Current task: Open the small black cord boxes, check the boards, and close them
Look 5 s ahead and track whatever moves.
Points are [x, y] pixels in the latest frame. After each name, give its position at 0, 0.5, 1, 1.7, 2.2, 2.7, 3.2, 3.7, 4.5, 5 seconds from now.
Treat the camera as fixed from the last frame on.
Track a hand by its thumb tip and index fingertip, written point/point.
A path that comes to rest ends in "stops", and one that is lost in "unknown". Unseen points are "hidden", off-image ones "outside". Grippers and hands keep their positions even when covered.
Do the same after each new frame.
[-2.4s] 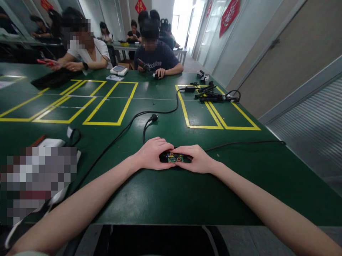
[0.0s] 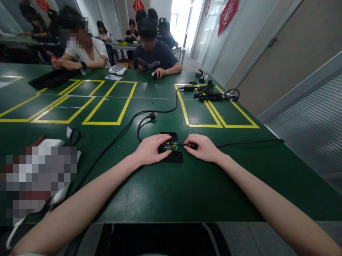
left hand: [170, 152]/[172, 138] [166, 146]/[169, 137] [157, 146]/[159, 144] [159, 152]/[158, 149] [161, 152]/[159, 150] [160, 151]/[158, 150] [161, 151]/[158, 150] [160, 149]/[158, 152] [166, 154]/[168, 141] [168, 156]/[170, 144]
right hand: [185, 146]/[186, 148] [185, 146]/[172, 142] [184, 145]/[173, 140] [187, 149]/[180, 148] [186, 149]/[180, 149] [181, 154]/[181, 152] [181, 154]/[182, 152] [180, 152]/[181, 151] [179, 145]/[171, 139] [179, 143]/[178, 142]

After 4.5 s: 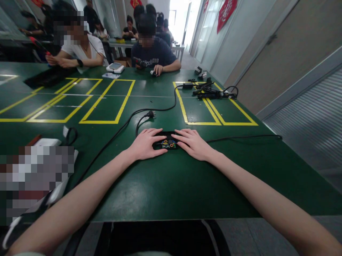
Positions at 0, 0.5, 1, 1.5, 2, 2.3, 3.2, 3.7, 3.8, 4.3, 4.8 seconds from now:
small black cord box with circuit board: [167, 142] [170, 144] [170, 145] [170, 144] [171, 146] [171, 147] [172, 150] [172, 150] [173, 150] [169, 148] [173, 146]
left hand: [165, 152]/[167, 139] [167, 155]/[170, 142] [166, 154]/[173, 131] [166, 154]/[172, 130] [167, 154]/[171, 132] [169, 154]/[168, 144] [171, 155]/[166, 151] [172, 156]/[168, 151] [172, 156]/[169, 150] [174, 152]/[165, 152] [173, 153]/[170, 141]
right hand: [178, 143]/[170, 137] [178, 142]/[177, 140] [179, 143]/[175, 135] [179, 143]/[175, 135] [182, 137]/[178, 135] [179, 144]/[175, 140] [172, 156]/[172, 150] [172, 156]/[171, 150] [173, 156]/[171, 149] [177, 152]/[168, 144] [176, 151]/[171, 142]

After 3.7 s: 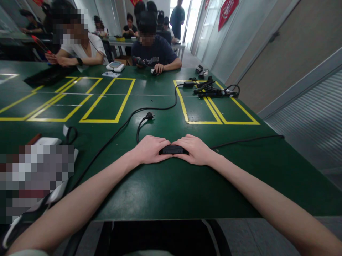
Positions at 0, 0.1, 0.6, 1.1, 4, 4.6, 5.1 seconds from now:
small black cord box with circuit board: [173, 149] [173, 149] [169, 147] [173, 145] [240, 121] [229, 120] [220, 120]
left hand: [172, 155]/[168, 150] [172, 155]/[169, 149] [174, 151]/[165, 151] [173, 152]/[171, 140] [168, 148]/[171, 146] stops
right hand: [173, 155]/[172, 149] [173, 156]/[172, 149] [177, 151]/[169, 143] [176, 151]/[171, 141] [243, 118]/[251, 117] unknown

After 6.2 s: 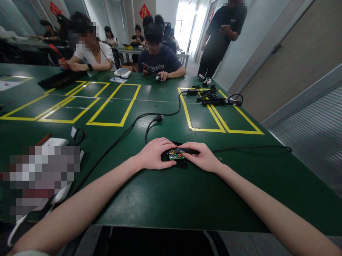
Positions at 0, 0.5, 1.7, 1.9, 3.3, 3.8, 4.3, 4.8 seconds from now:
small black cord box with circuit board: [176, 155] [176, 152] [173, 149] [173, 149] [168, 149] [170, 150] [169, 155] [170, 156]
left hand: [175, 163]/[178, 150] [172, 158]/[177, 144] [171, 153]/[175, 145] [165, 148]/[168, 143] [157, 149]/[156, 150] [159, 150]/[157, 151] [159, 157]/[156, 156] [159, 159]/[157, 158]
right hand: [182, 154]/[177, 150] [182, 149]/[177, 146] [185, 149]/[184, 151] [185, 148]/[184, 150] [176, 159]/[175, 146] [183, 151]/[183, 153] [182, 156]/[179, 156] [179, 163]/[179, 158]

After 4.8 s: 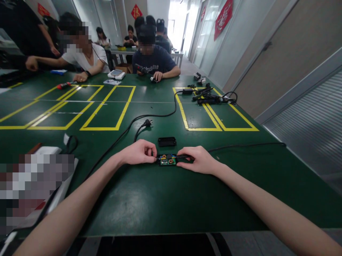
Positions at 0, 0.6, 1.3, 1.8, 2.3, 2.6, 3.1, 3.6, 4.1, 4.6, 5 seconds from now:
small black cord box with circuit board: [167, 158] [167, 154] [167, 153] [168, 149] stops
left hand: [157, 162]/[154, 161] [156, 158]/[155, 157] [156, 156]/[155, 158] [155, 152]/[160, 146] [160, 158]/[163, 146] [161, 159]/[165, 149] stops
right hand: [177, 164]/[177, 159] [176, 160]/[177, 156] [176, 159]/[178, 156] [177, 154]/[176, 150] [178, 151]/[171, 144] [178, 147]/[174, 147] [178, 147]/[177, 148] [179, 146]/[177, 140] stops

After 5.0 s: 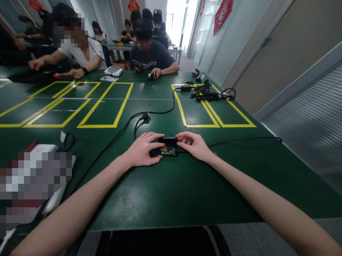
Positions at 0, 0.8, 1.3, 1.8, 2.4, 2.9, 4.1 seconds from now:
left hand: [160, 155]/[165, 147] [160, 155]/[164, 147] [159, 155]/[162, 145] [159, 155]/[162, 149] [165, 154]/[168, 144] [167, 156]/[168, 148] [173, 157]/[164, 153]
right hand: [177, 144]/[174, 138] [176, 145]/[175, 139] [180, 139]/[176, 139] [178, 143]/[175, 144] [174, 153]/[172, 148] [172, 157]/[170, 150] [174, 156]/[168, 149]

